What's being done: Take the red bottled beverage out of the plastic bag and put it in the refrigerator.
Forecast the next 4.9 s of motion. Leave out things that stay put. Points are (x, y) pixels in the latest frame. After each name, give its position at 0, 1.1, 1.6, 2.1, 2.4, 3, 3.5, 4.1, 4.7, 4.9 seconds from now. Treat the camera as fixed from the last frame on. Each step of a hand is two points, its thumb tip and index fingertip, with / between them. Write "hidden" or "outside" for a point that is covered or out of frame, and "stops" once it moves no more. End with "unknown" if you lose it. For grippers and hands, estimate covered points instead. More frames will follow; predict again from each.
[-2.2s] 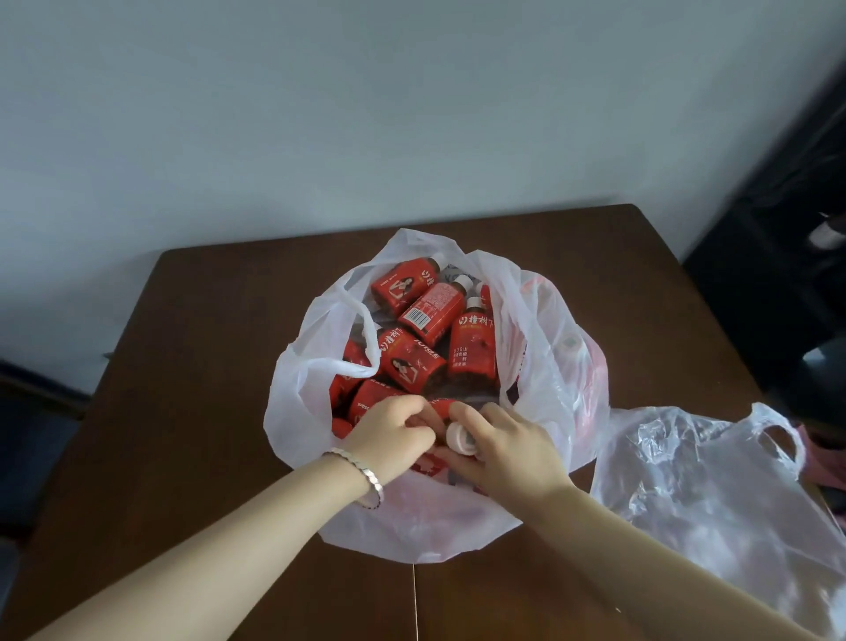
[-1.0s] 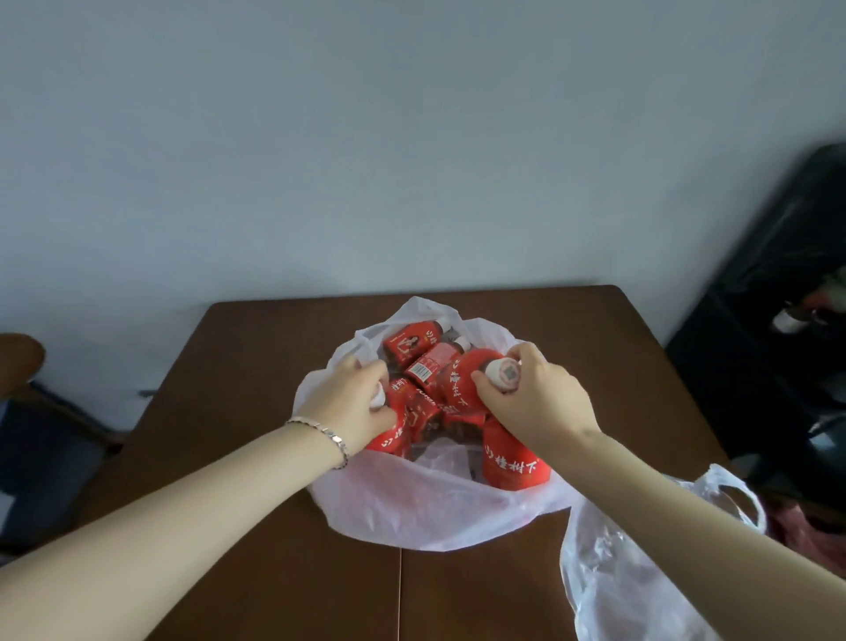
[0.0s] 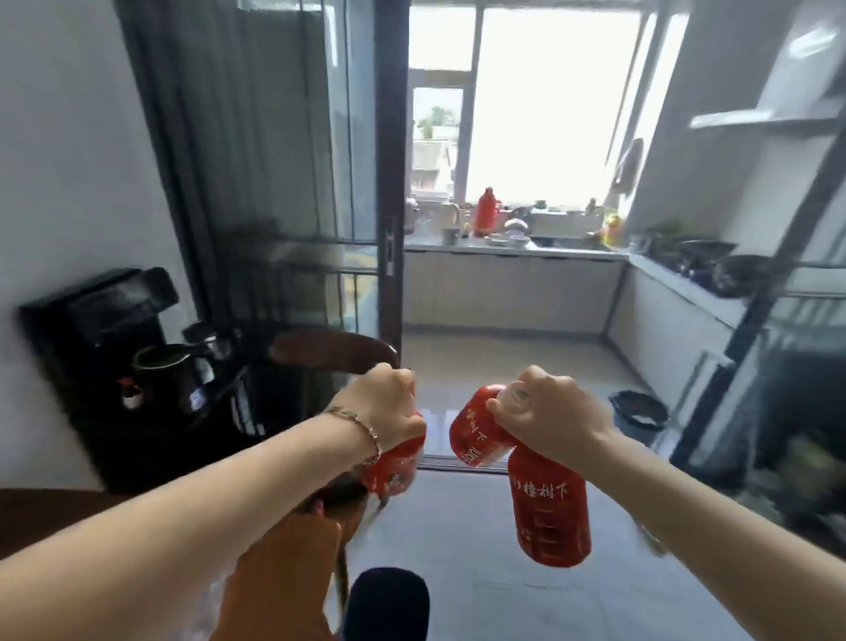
red juice bottle with white cap: (393, 460) outside outside outside outside outside outside outside outside outside
red juice bottle with white cap: (484, 426) outside outside outside outside outside outside outside outside outside
red juice bottle with white cap: (549, 504) outside outside outside outside outside outside outside outside outside
left hand: (424, 404)/(412, 392) outside outside outside outside outside outside outside outside outside
right hand: (494, 389)/(519, 391) outside outside outside outside outside outside outside outside outside

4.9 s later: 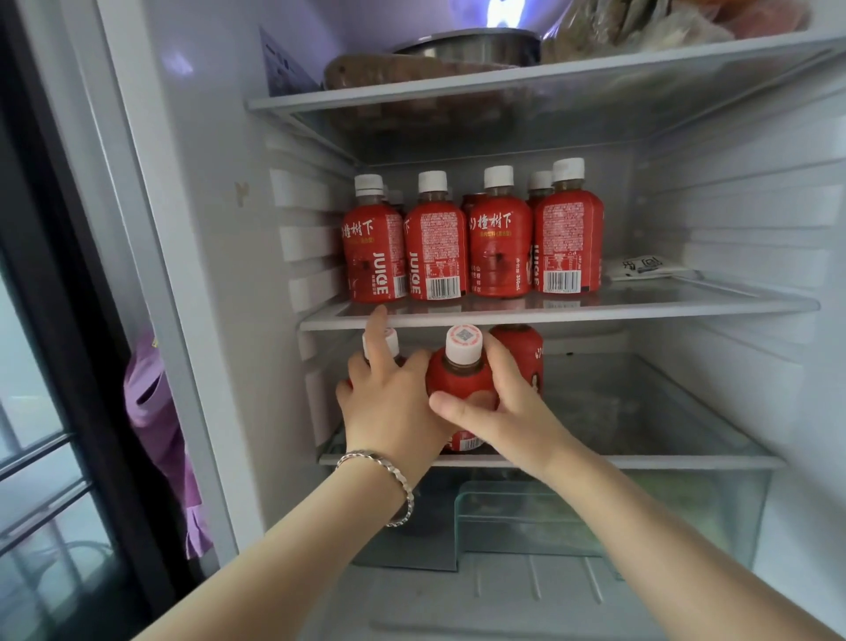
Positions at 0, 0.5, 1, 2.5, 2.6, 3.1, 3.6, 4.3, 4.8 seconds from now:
red juice bottle with white cap: (379, 383) (383, 397) (399, 401) (395, 353) (397, 351) stops
red juice bottle with white cap: (461, 394) (476, 395) (477, 396) (437, 347) stops
red juice bottle with white cap: (520, 357) (520, 357) (520, 357) (520, 357) (520, 357) (520, 357) (520, 357) (473, 342) (467, 349)
left hand: (474, 392)/(439, 361) (433, 411)/(346, 353) (436, 437)/(391, 356) (401, 380)/(366, 332) (390, 403)/(383, 368) (379, 384)/(384, 370) (380, 385)/(387, 372) (396, 387)/(397, 386) (398, 391)/(400, 395)
right hand: (425, 403)/(444, 335) (497, 332)/(501, 334) (494, 332)/(493, 332) (425, 375)/(455, 324) (433, 365)/(464, 322) (378, 375)/(380, 368) (466, 383)/(480, 386) (477, 364)/(479, 366) (456, 373)/(471, 372)

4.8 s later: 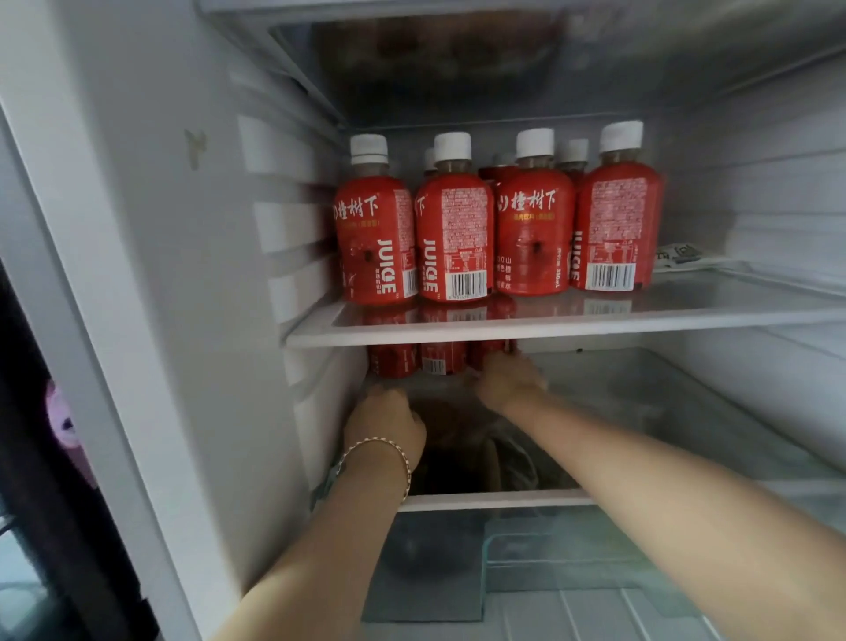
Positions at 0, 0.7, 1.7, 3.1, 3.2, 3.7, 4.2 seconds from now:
red juice bottle with white cap: (492, 353) (644, 373) hidden hidden hidden hidden hidden
left hand: (403, 402)/(404, 404) outside unknown
right hand: (466, 375)/(481, 372) outside unknown

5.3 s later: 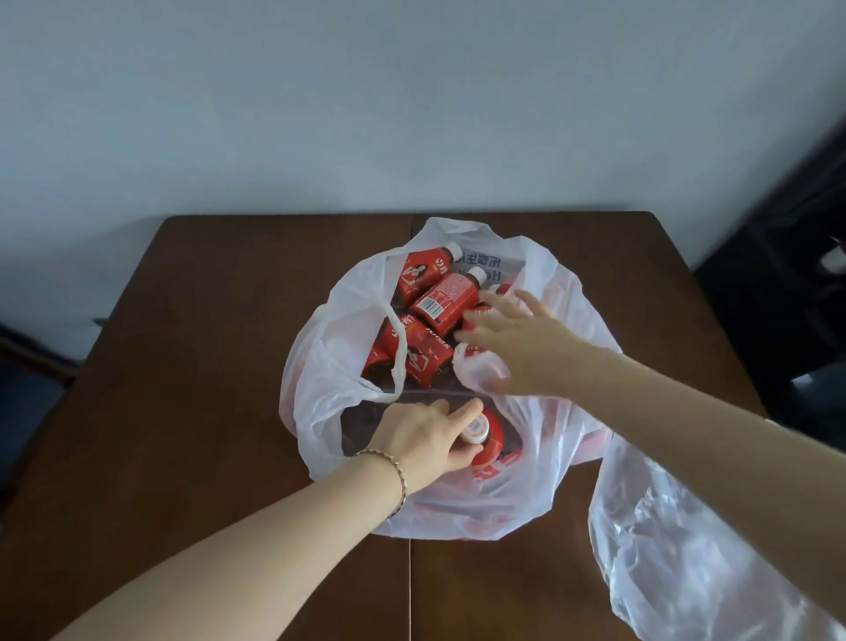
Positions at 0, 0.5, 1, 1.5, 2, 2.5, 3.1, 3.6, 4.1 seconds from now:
white plastic shopping bag: (447, 383) (463, 386) stops
red juice bottle with white cap: (484, 434) (481, 430) (485, 432) (483, 425) (486, 433) (584, 363) (554, 497) (527, 521) (542, 615)
red juice bottle with white cap: hidden hidden hidden hidden hidden (473, 429) (430, 520) (401, 549) (376, 569)
red juice bottle with white cap: (476, 324) (476, 324) (476, 324) (483, 336) (614, 381) (767, 521) (571, 591) (552, 562) outside
left hand: (485, 439)/(484, 391) (483, 428)/(486, 380) (486, 426)/(484, 377) (474, 460)/(472, 408) (480, 426)/(474, 379) (554, 313)/(523, 262) (557, 426)/(544, 341) (526, 443)/(516, 362) (589, 489)/(586, 382)
right hand: (481, 372)/(460, 335) (611, 365)/(670, 400) (484, 375)/(473, 369) (454, 335)/(507, 309) (625, 322)/(581, 334) (778, 316)/(769, 314) (532, 587)/(594, 519) (537, 546)/(574, 482) (698, 525)/(721, 527)

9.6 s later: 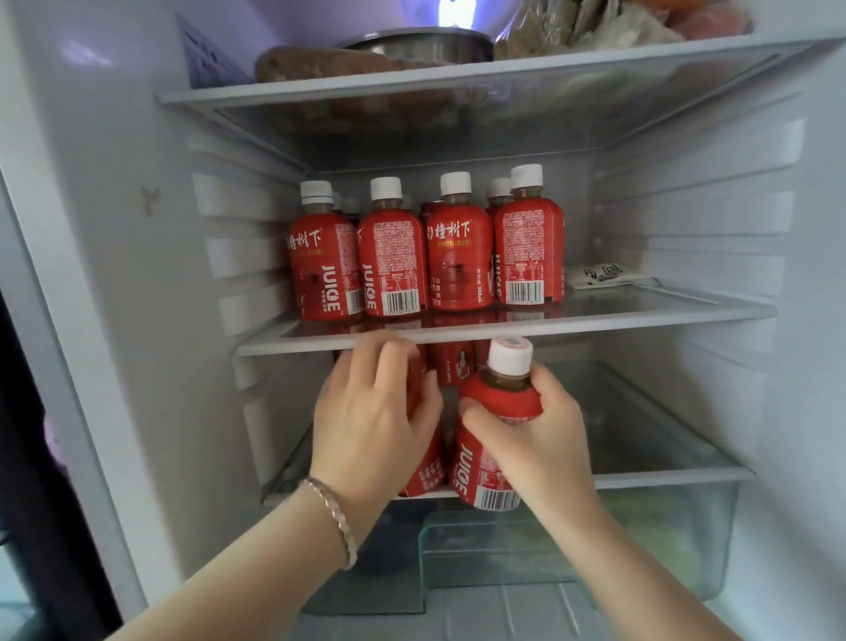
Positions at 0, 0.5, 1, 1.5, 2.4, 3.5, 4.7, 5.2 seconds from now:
red juice bottle with white cap: (496, 431) (556, 382) (530, 359) (538, 365) (544, 354) stops
red juice bottle with white cap: (415, 430) (429, 409) (434, 406) (431, 408) (434, 402) (468, 368) (364, 378) (348, 378)
left hand: (428, 367)/(408, 354) (476, 437)/(415, 371) (478, 438)/(421, 374) (473, 442)/(418, 374) (443, 440)/(442, 357) (492, 398)/(470, 334) (361, 434)/(356, 446) (360, 436)/(356, 436)
right hand: (455, 404)/(480, 382) (550, 332)/(577, 334) (522, 314)/(523, 324) (520, 329)/(540, 318) (500, 396)/(479, 400) (467, 384)/(478, 354) (342, 368)/(379, 334) (367, 390)/(368, 384)

